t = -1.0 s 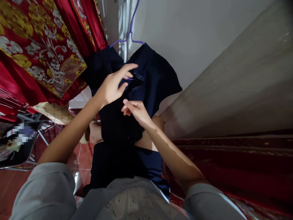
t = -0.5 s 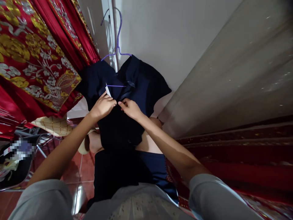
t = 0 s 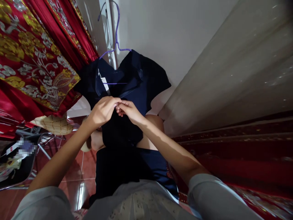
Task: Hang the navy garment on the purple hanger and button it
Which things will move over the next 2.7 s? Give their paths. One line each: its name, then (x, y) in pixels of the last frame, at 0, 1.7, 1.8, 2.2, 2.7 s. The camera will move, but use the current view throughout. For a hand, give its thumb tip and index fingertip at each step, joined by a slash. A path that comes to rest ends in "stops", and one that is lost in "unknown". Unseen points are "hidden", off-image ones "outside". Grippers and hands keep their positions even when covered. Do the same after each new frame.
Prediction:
navy garment: (125, 98) (116, 113) (121, 119) (128, 123) (125, 116)
right hand: (115, 104)/(116, 108) (124, 116)/(125, 117) (119, 121)/(121, 114) (120, 111)/(119, 108) (125, 69)/(131, 72)

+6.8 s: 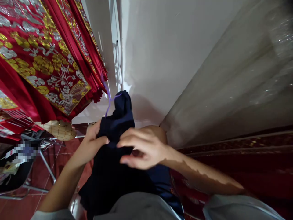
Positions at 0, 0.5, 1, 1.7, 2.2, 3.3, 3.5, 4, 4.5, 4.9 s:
navy garment: (114, 144) (122, 126) (124, 119) (121, 119) (124, 119) (123, 115) (126, 117) (124, 114) (123, 117) (134, 127)
purple wire hanger: (111, 101) (116, 76) (120, 57) (122, 74) stops
left hand: (113, 140)/(117, 126) (93, 100)/(92, 91) unknown
right hand: (121, 154)/(120, 143) (151, 79)/(156, 81) (157, 63)/(158, 65) (121, 107)/(125, 105) (125, 122)/(123, 128) (127, 73)/(125, 80) (125, 79)/(125, 85) (124, 80)/(131, 88) (126, 109)/(127, 112) (129, 126)/(131, 127)

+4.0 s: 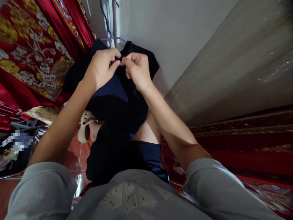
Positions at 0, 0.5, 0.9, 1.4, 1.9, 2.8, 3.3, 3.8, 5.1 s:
navy garment: (117, 98) (116, 102) (129, 112) (126, 116) (121, 108) (116, 110) (126, 91) (122, 95) (115, 101)
purple wire hanger: (110, 38) (110, 38) (110, 38) (110, 38) (110, 38) (115, 41) (106, 33) (108, 34) (142, 21)
left hand: (118, 61)/(118, 62) (86, 71)/(90, 74) (103, 100)/(101, 104) (120, 100)/(118, 109) (88, 109)/(86, 111) (89, 62)/(85, 53) (74, 48)/(75, 59) (82, 57)/(83, 63) (80, 95)/(98, 93)
right hand: (116, 54)/(124, 65) (120, 92)/(121, 96) (123, 111)/(126, 112) (127, 83)/(130, 83) (131, 72)/(138, 74) (133, 73)/(137, 75) unknown

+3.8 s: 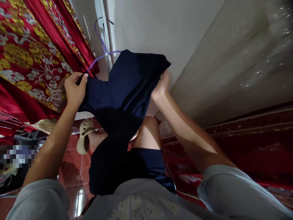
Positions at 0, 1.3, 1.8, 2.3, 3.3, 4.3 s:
navy garment: (121, 104) (115, 109) (115, 117) (115, 114) (121, 114) (125, 112)
purple wire hanger: (106, 55) (134, 43) (113, 59) stops
left hand: (84, 73)/(85, 78) (83, 106)/(99, 103) unknown
right hand: (159, 54)/(139, 67) (146, 76)/(155, 68) (122, 99)/(131, 73) (125, 118)/(130, 124) (125, 125)/(125, 124) (128, 121)/(126, 121)

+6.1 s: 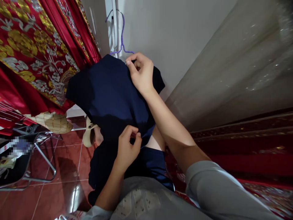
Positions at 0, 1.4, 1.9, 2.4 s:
navy garment: (119, 110) (116, 109) (126, 127) (125, 119)
left hand: (138, 133)/(139, 135) (64, 67)/(71, 80) (104, 96)/(104, 100) (110, 123)/(104, 125)
right hand: (127, 60)/(126, 64) (121, 105)/(119, 106) unknown

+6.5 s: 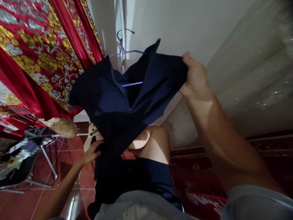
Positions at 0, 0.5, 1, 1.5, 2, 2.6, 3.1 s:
navy garment: (124, 116) (130, 126) (131, 132) (129, 122) (126, 122) (130, 119) (130, 116)
purple wire hanger: (125, 54) (123, 60) (121, 66) stops
left hand: (103, 149)/(104, 140) (123, 174)/(125, 169) (120, 158)/(119, 153) (124, 130)/(124, 127) (122, 132)/(122, 132) (128, 123)/(129, 124) (130, 127)/(131, 129)

